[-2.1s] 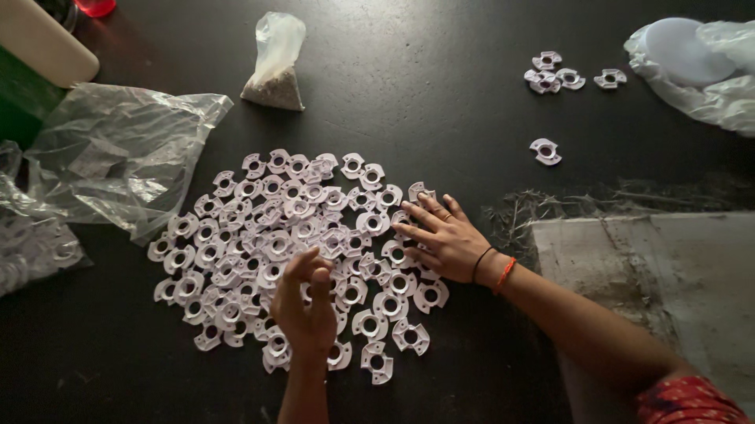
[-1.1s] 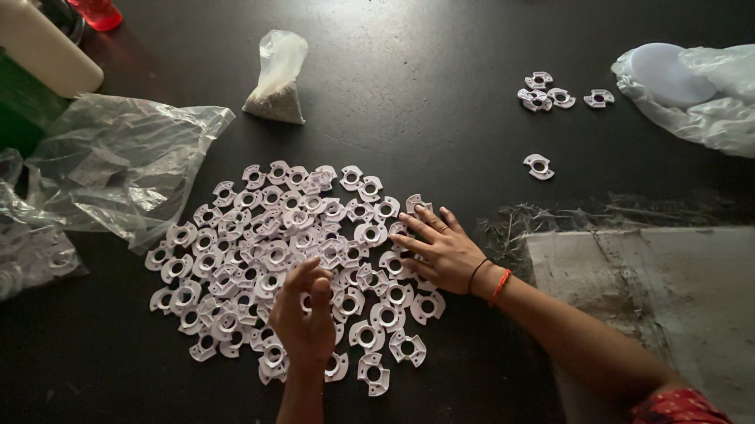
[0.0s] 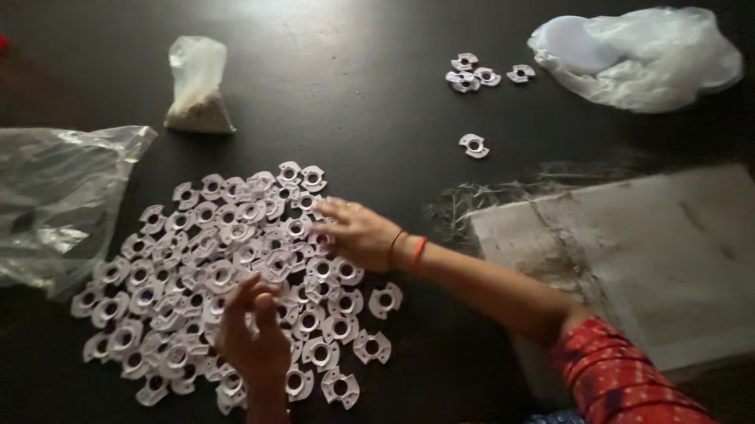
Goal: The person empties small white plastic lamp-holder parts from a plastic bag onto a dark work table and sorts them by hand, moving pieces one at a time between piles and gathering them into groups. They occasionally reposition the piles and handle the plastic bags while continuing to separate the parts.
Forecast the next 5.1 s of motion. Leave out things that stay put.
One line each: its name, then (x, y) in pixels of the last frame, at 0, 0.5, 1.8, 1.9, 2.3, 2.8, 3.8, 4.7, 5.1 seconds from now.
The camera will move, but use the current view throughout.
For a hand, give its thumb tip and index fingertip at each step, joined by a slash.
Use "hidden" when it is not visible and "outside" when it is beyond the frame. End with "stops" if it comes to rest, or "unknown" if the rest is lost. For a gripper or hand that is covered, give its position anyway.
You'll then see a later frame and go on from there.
small cluster of white lamp-holder parts: (478, 74) (478, 74) (478, 74) (478, 74) (479, 74) (407, 119) (389, 226) stops
single white lamp-holder part: (474, 146) (373, 185) (354, 204) (354, 204) (354, 204) (354, 204) hidden hidden hidden
left hand: (265, 294)/(255, 278) (269, 314)/(259, 294) (254, 309)/(245, 283) (250, 312)/(238, 288) (340, 347)/(335, 330) (398, 324)/(369, 286) outside outside outside
right hand: (335, 244)/(318, 222) (361, 232)/(368, 187) (367, 220)/(366, 197) (366, 220)/(365, 199) (452, 76)/(465, 67) (394, 154)/(388, 122) (459, 213)/(450, 191) (445, 219)/(438, 196) (427, 205)/(419, 189)

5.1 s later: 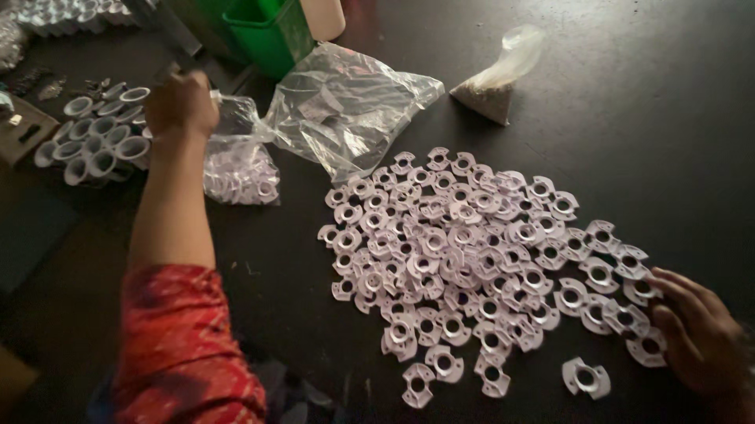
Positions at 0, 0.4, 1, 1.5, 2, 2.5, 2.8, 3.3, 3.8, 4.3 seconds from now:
large clear plastic bag: (348, 110) (348, 110) (348, 110) (348, 110) (348, 110) (348, 110) (348, 110) (350, 99) (405, 132) (401, 132)
large pile of white lamp-holder parts: (454, 253) (454, 253) (449, 239) (473, 239) (477, 235) (486, 228) (489, 235) (487, 234) (499, 250) (499, 250)
left hand: (211, 94)/(202, 88) (440, 255)/(430, 230) (445, 330)/(425, 247) (468, 246)/(465, 223) (432, 262)/(414, 213) (482, 247)/(466, 219) (408, 162)/(393, 130) (350, 123)/(355, 115) (362, 161)/(368, 113) (389, 206)/(365, 150)
right hand: (659, 304)/(657, 279) (642, 296)/(648, 270) (479, 317)/(468, 245) (502, 240)/(508, 211) (486, 370)/(488, 288) (485, 250)/(495, 236) (473, 234)/(480, 182) (470, 233)/(465, 220) (464, 158)/(460, 158) (525, 262)/(518, 194)

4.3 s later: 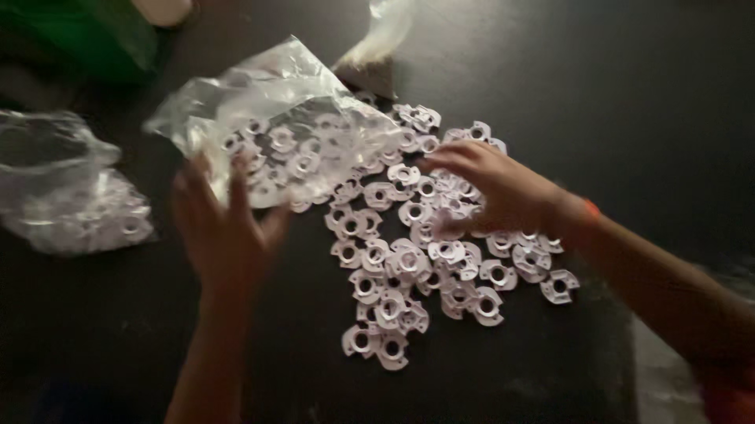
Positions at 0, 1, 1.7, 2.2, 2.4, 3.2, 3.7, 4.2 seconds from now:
large clear plastic bag: (281, 124) (272, 122) (272, 122) (241, 91) (239, 92) (255, 106) stops
large pile of white lamp-holder parts: (410, 230) (414, 195) (422, 186) (422, 186) (422, 186) (412, 212) (425, 229) (417, 204)
left hand: (290, 209)/(242, 154) (406, 242)/(381, 203) (282, 144)/(298, 133) (172, 30)/(189, 32) (169, 31)/(179, 34) (396, 261)/(366, 195) (380, 339)/(365, 226) (412, 267)/(406, 219)
right hand: (438, 232)/(417, 168) (412, 244)/(392, 212) (298, 170)/(292, 154) (226, 110)/(217, 97) (249, 123)/(225, 118) (406, 209)/(412, 178) (504, 274)/(482, 191) (447, 274)/(427, 224)

